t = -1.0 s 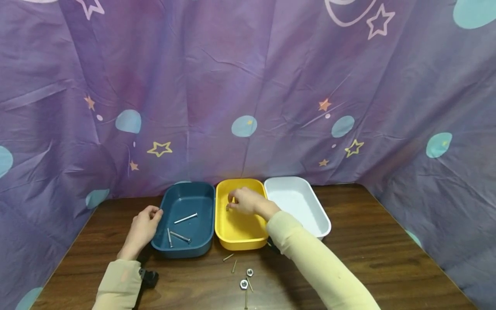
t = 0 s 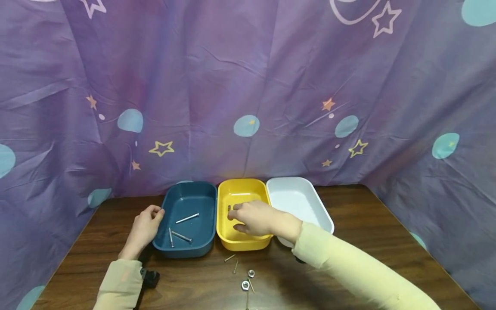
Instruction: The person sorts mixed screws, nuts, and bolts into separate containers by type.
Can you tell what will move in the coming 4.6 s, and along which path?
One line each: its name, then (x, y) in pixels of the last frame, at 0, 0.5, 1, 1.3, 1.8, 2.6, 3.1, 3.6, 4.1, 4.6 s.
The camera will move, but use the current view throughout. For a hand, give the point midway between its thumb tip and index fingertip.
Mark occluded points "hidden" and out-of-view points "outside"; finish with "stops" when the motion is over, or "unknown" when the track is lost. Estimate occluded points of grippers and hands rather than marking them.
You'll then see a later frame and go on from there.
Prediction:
right hand: (240, 222) (253, 237) (257, 263) (256, 273) (257, 273) (262, 274) stops

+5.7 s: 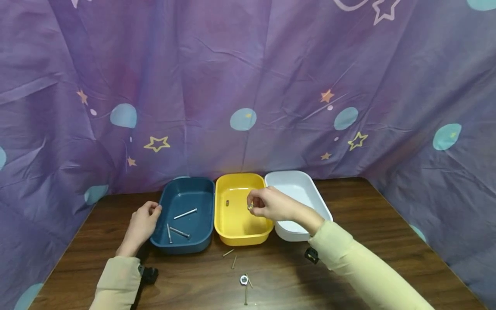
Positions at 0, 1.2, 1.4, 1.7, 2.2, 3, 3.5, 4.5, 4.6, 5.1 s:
smaller silver hex nut: (250, 208) (240, 196) (238, 196) (230, 213) stops
right hand: (258, 207) (245, 195) (244, 194) (241, 193) (241, 197) (244, 223) (242, 266) (256, 280) stops

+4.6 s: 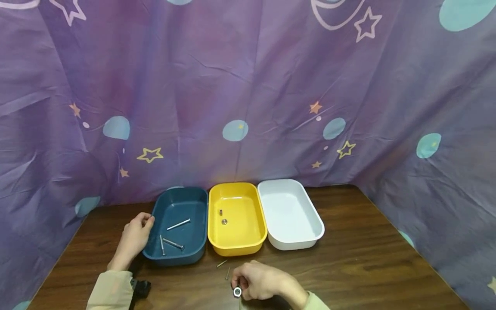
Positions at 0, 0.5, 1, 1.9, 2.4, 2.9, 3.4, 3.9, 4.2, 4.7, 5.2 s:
larger silver hex nut: (237, 292) (236, 291) (233, 290) (234, 235) (236, 217) (238, 204) (237, 199) (233, 202) (230, 206) (220, 206) (220, 206)
right hand: (250, 288) (249, 289) (244, 288) (243, 235) (247, 218) (247, 205) (245, 200) (241, 203) (239, 202) (239, 200) (245, 202)

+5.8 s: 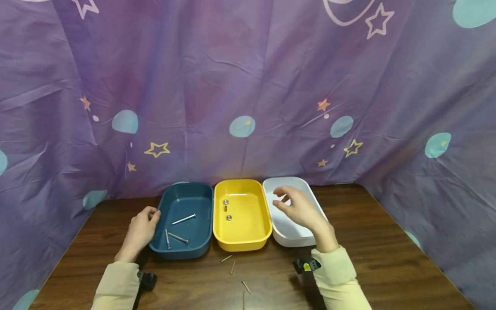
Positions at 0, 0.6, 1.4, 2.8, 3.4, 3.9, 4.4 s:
left hand: (169, 210) (168, 210) (168, 210) (195, 218) (219, 245) (235, 265) (247, 290)
right hand: (281, 198) (315, 195) (323, 203) stops

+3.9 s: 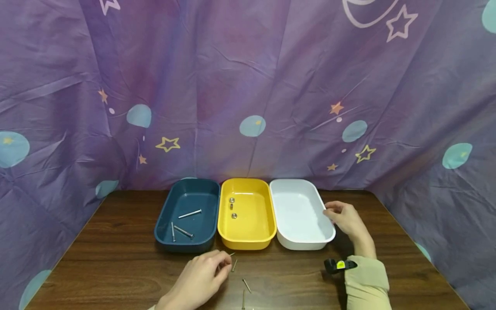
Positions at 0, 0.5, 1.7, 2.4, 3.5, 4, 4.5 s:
thin brass screw: (243, 299) (243, 303) (243, 299) (242, 309) (282, 253) (302, 222) (308, 204)
left hand: (239, 264) (249, 290) (243, 297) (241, 302) (281, 248) (300, 217) (309, 203)

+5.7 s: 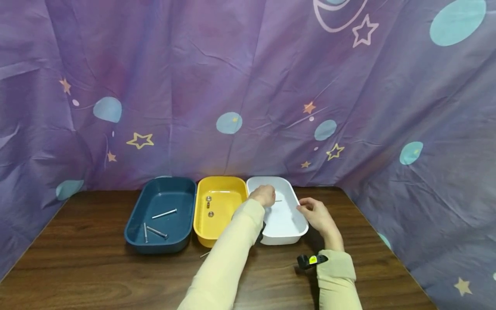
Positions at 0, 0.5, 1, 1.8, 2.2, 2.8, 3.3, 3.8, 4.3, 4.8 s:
left hand: (279, 197) (284, 197) (295, 201) (264, 223) (246, 239) (240, 258) (236, 272) (227, 283) (226, 284) (232, 279)

